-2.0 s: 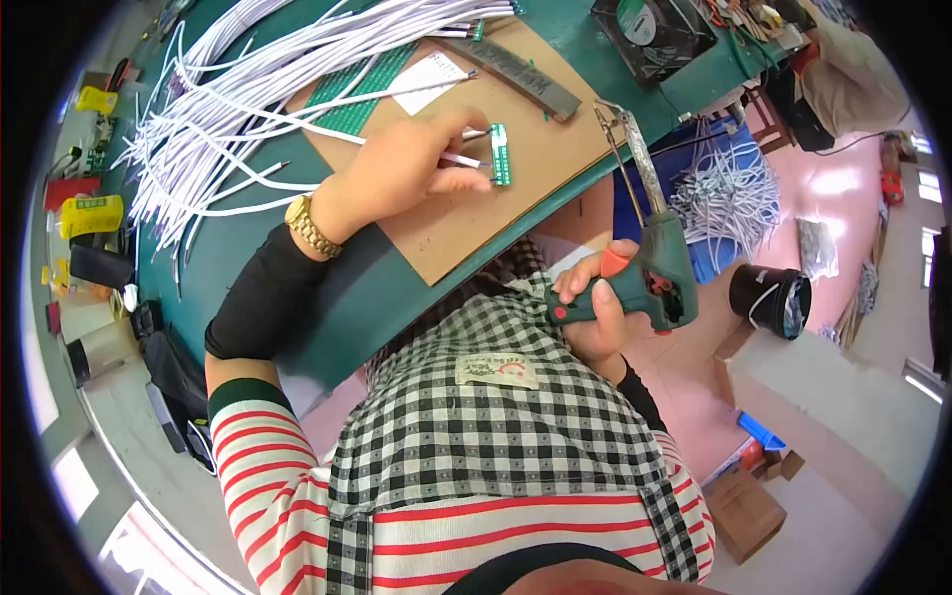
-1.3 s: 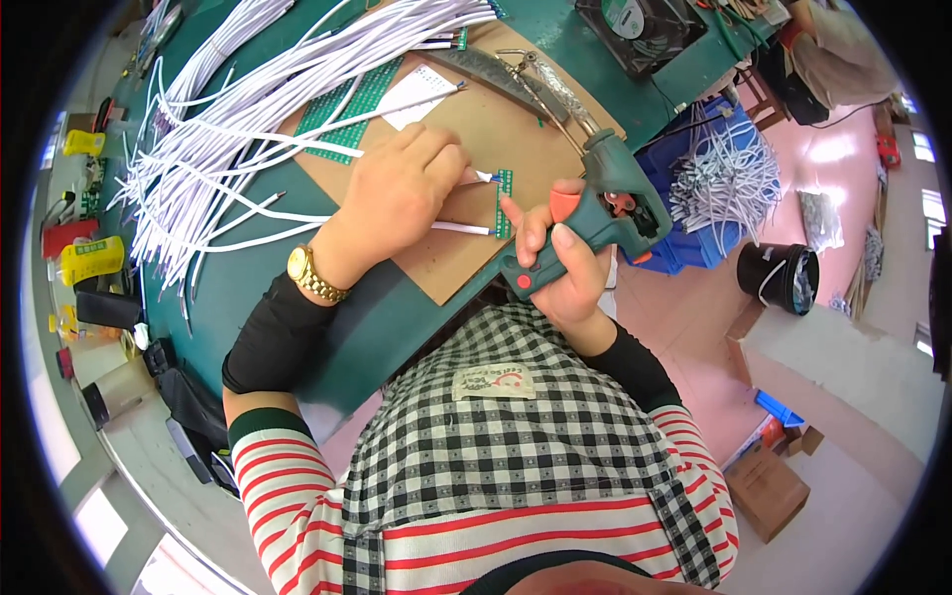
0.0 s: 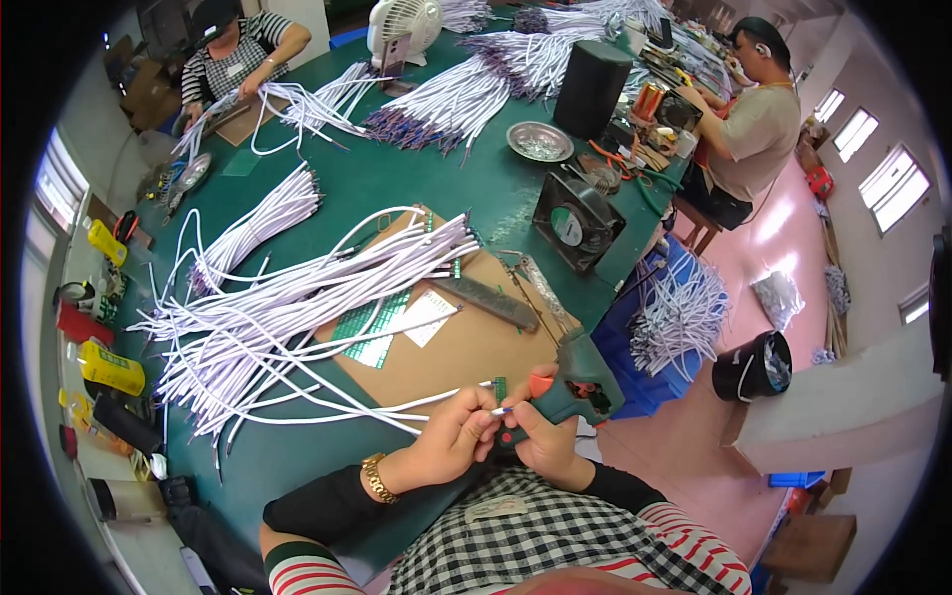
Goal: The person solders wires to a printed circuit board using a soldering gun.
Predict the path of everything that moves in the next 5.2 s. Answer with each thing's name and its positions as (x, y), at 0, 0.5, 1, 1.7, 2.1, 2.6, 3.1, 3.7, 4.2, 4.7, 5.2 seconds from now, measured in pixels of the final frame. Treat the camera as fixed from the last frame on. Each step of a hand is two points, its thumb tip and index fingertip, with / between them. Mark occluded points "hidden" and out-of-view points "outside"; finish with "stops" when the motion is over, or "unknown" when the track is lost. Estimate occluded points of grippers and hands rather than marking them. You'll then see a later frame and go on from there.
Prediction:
green soldering gun: (577, 375) (596, 379) (581, 385) (565, 355) (565, 361) (565, 357) (567, 358) (573, 388) (590, 454) (589, 456) (602, 455)
white insulated wire: (372, 415) (366, 407) (355, 408) (351, 390) (365, 387) (364, 384) (368, 381) stops
left hand: (489, 414)/(493, 418) (503, 415)/(494, 413) (497, 425)/(491, 418) (466, 401)/(457, 396) (478, 391)/(470, 389) (474, 393)/(464, 392) stops
right hand: (516, 409)/(535, 369) (526, 415)/(554, 377) (523, 407)/(541, 379) (541, 386)/(532, 359) (540, 389)/(530, 362) (542, 384)/(531, 358) (541, 387)/(532, 360) (529, 425)/(532, 383) (562, 486)/(560, 484) (564, 486)/(562, 487) (570, 484)/(568, 483)

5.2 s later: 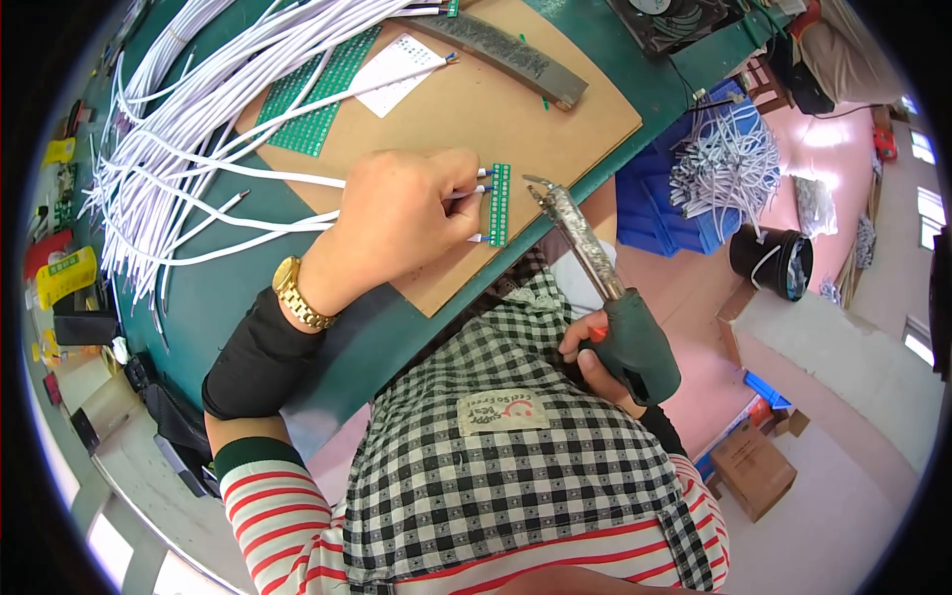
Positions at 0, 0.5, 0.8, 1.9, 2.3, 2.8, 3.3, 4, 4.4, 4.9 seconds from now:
green soldering gun: (629, 320) (635, 303) (671, 286) (684, 268) (669, 235) (637, 208) (679, 164) (682, 203) (685, 242) (670, 263)
narrow green circuit board with white leads: (500, 204) (498, 202) (502, 198) (506, 182) stops
white insulated wire: (309, 178) (301, 178) (280, 180) (286, 173) stops
white insulated wire: hidden hidden hidden (137, 50) (285, 255) (278, 252) (270, 238) (260, 235) (271, 225) (268, 222)
right hand: (579, 350)/(575, 346) (586, 343)/(593, 298) (611, 318)/(628, 270) (626, 294)/(643, 255) (590, 271)/(618, 221) (542, 245)/(578, 193) (543, 203)/(598, 131) (552, 233)/(602, 158) (607, 268)/(626, 213) (599, 285)/(616, 238)

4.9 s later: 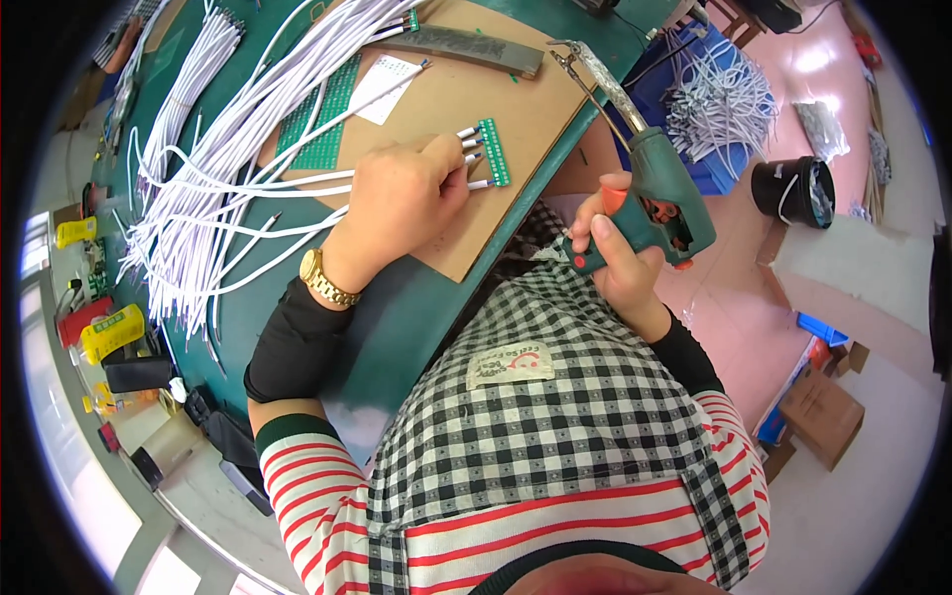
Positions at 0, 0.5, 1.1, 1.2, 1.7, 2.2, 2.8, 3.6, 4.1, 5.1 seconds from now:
green soldering gun: (659, 183) (653, 187) (627, 235) (620, 241) (613, 242) (627, 249) (638, 241) (670, 221) (674, 197) (646, 191)
narrow green circuit board with white leads: (494, 152) (494, 152) (494, 152) (494, 152) (494, 152) (494, 147) (492, 145) (486, 132) (495, 139) (495, 139)
white insulated wire: (300, 192) (300, 192) (300, 192) (300, 192) (300, 192) (300, 192) (315, 187) (279, 192) (293, 192) (293, 192)
white insulated wire: (297, 229) (298, 228) (300, 223) (301, 223) (305, 225) (308, 224) (300, 225) (277, 237) (291, 236) (291, 236)
left hand: (451, 170)/(445, 171) (456, 168)/(452, 168) (459, 164)/(452, 164) (457, 163)/(453, 161) (460, 164)/(453, 163) (466, 157)/(459, 152) (469, 156)/(459, 147) (464, 139)/(457, 131) (233, 113)/(228, 109) (533, 242)/(534, 227)
right hand: (599, 220)/(604, 174) (597, 224)/(606, 183) (589, 280)/(580, 260) (587, 287)/(580, 254) (583, 291)/(579, 276) (591, 287)/(585, 268) (598, 282)/(599, 236) (629, 256)/(635, 220) (634, 239)/(634, 203) (586, 227)/(598, 190)

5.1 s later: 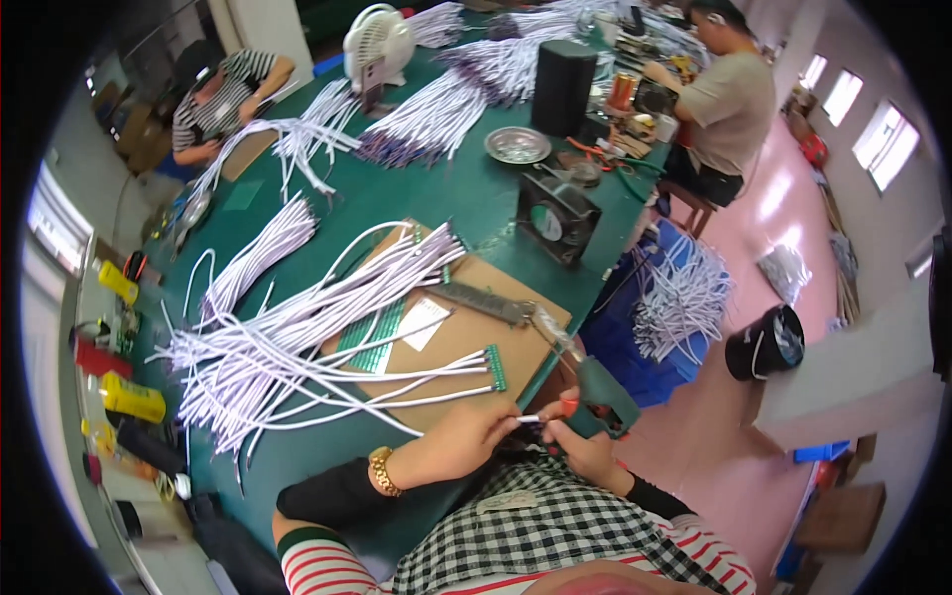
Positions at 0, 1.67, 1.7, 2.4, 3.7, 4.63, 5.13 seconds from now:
green soldering gun: (598, 390) (562, 334) (562, 333) (565, 356) (586, 353) (608, 364) (607, 368)
white insulated wire: (372, 412) (353, 419) (352, 417) (363, 416) (346, 415) (342, 383) (352, 375)
left hand: (517, 432)/(518, 422) (488, 387)/(479, 396) (489, 389)/(480, 397) (491, 402)/(478, 405) (466, 367)/(456, 363) (448, 396)/(458, 375) (456, 383)/(454, 385)
right hand: (556, 422)/(564, 395) (502, 374)/(525, 335) (502, 375)/(525, 336) (501, 389)/(525, 355) (540, 388)/(549, 358) (569, 395)/(576, 367) (568, 401)/(575, 370)

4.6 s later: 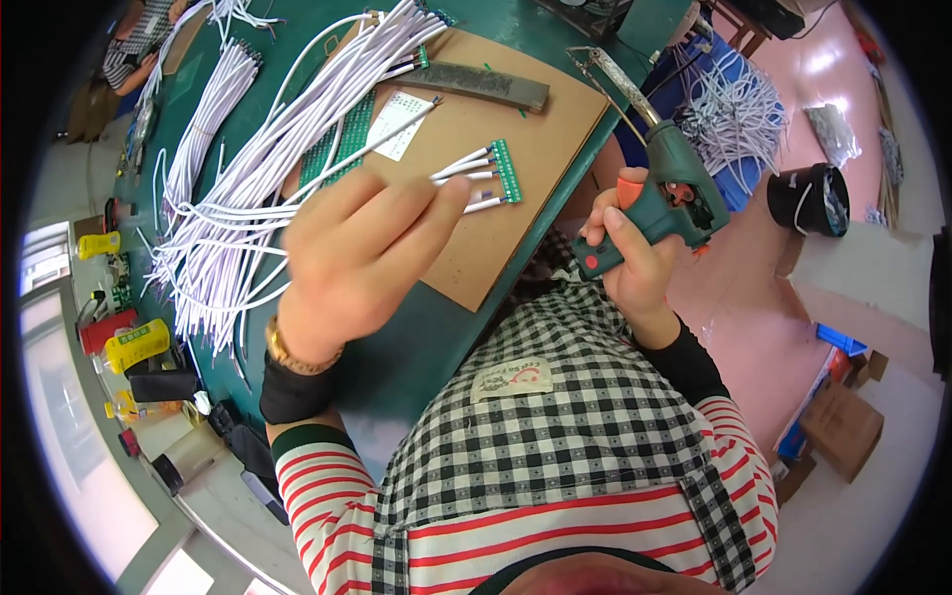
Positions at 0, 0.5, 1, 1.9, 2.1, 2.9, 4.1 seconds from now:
green soldering gun: (669, 176) (667, 179) (663, 197) (654, 227) (643, 263) (620, 287) (658, 268)
white insulated wire: (268, 250) (314, 216) (322, 211) (324, 210) (326, 210) (333, 202) (327, 208)
left hand: (432, 225)/(441, 192) (456, 195)/(453, 198) (465, 204)/(478, 189) (470, 205)/(483, 188) (472, 204)/(481, 189) (471, 202)/(479, 189) (481, 218)/(489, 185)

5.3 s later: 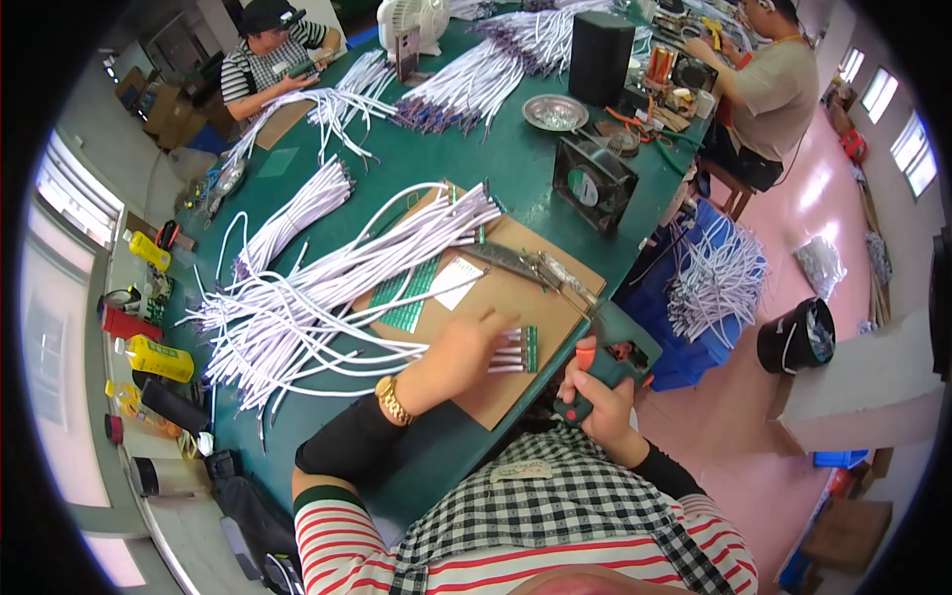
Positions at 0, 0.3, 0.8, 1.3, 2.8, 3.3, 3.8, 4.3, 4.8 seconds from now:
green soldering gun: (614, 339) (630, 337) (640, 354) (630, 369) (618, 402) (620, 406) (614, 398) (604, 401) (594, 420)
narrow green circuit board with white leads: (530, 348) (530, 348) (529, 342) (529, 339) (529, 342) (527, 328) stops
white insulated wire: (387, 356) (387, 356) (386, 334) (400, 329) (414, 330) (415, 326) stops
left hand: (498, 341)/(513, 328) (506, 326)/(513, 320) (501, 325)/(510, 322) (506, 323)/(513, 316) (501, 334)/(502, 330) (507, 320)/(503, 317) (513, 324)/(498, 322) stops
right hand: (579, 376)/(584, 344) (592, 370)/(600, 341) (601, 385)/(610, 355) (591, 400)/(599, 372) (587, 437)/(589, 425) (586, 437)/(589, 406) (583, 430)/(584, 427) (577, 434)/(575, 422) (568, 449)/(568, 435)

